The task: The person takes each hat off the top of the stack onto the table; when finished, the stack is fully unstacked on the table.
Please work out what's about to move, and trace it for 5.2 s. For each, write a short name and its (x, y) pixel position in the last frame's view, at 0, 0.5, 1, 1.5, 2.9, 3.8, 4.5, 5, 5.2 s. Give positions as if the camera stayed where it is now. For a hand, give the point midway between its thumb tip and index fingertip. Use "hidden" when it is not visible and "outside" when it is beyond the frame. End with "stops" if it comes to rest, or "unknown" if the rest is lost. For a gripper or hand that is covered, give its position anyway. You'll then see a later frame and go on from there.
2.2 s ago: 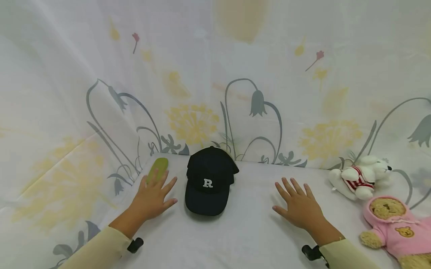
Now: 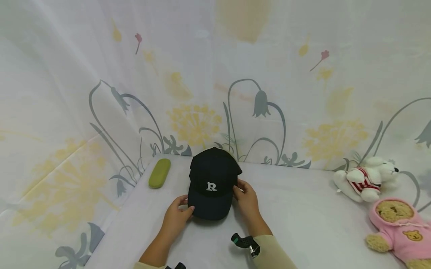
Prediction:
navy cap with white R: (212, 185) (216, 188) (228, 191) (242, 194) (267, 193) (265, 184) stops
left hand: (194, 200) (199, 204) (209, 205) (221, 207) (249, 206) (251, 197) (252, 199) stops
right hand: (236, 182) (241, 182) (253, 186) (266, 188) (289, 191) (287, 182) stops

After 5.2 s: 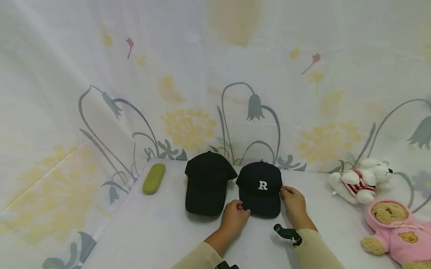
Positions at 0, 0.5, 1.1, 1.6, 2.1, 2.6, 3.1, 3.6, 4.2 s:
plain black cap: (207, 183) (207, 183) (207, 183) (207, 183) (207, 183) (207, 183) (204, 183) (205, 188) (212, 193)
left hand: (248, 206) (243, 214) (219, 221) (198, 215) (186, 201) (187, 200) (189, 202) (189, 206) (195, 212)
right hand: (283, 187) (273, 186) (247, 185) (239, 182) (236, 180) (236, 176) (234, 176) (236, 179) (242, 182)

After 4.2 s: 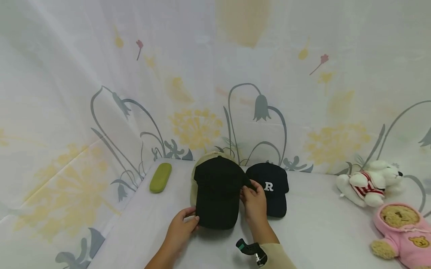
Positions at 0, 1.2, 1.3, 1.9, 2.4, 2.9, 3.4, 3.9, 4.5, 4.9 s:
plain black cap: (219, 192) (248, 198) (253, 199) (273, 203) (288, 206) (306, 209) (313, 210) (313, 212) (313, 209) (313, 208)
left hand: (201, 211) (224, 214) (229, 215) (246, 216) (261, 218) (278, 221) (289, 221) (292, 225) stops
right hand: (248, 182) (279, 191) (285, 193) (304, 200) (321, 206) (337, 208) (346, 209) (343, 211) (333, 214) (324, 227)

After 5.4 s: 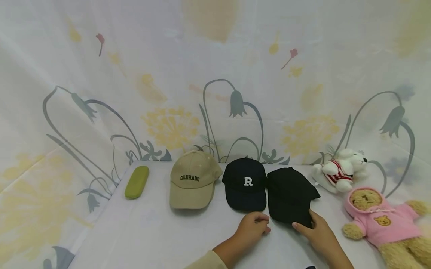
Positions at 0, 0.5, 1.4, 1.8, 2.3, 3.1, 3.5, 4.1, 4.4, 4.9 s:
left hand: (270, 222) (240, 233) (171, 202) (166, 202) (168, 198) (171, 198) (173, 200) stops
right hand: (302, 213) (303, 208) (305, 207) (292, 197) (259, 192) (228, 186) (224, 181) (223, 174) (222, 174) (221, 177)

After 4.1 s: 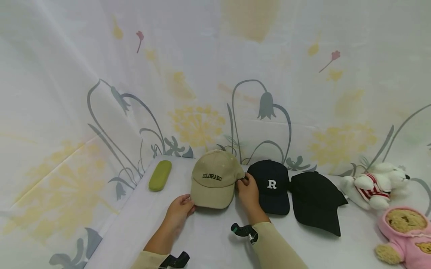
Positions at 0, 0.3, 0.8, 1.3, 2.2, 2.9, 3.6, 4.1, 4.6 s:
khaki Colorado cap: (214, 179) (214, 179) (214, 182) (215, 186) (224, 193) (237, 200) (254, 213) (269, 223) (291, 234)
left hand: (195, 198) (194, 197) (194, 198) (196, 204) (202, 212) (214, 221) (227, 232) (240, 239) (260, 252)
right hand: (244, 176) (243, 176) (243, 179) (243, 180) (253, 185) (269, 192) (287, 205) (303, 218) (324, 229)

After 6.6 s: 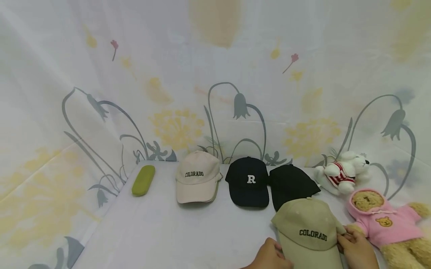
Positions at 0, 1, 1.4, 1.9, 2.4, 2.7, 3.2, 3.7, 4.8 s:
khaki Colorado cap: (309, 235) (312, 234) (308, 234) (301, 226) stops
left hand: (286, 256) (291, 259) (289, 260) (272, 256) (250, 244) (238, 237) (217, 227) (192, 212) (180, 197)
right hand: (338, 228) (344, 230) (342, 229) (341, 223) (309, 209) (281, 209) (246, 207) (237, 196) (220, 172)

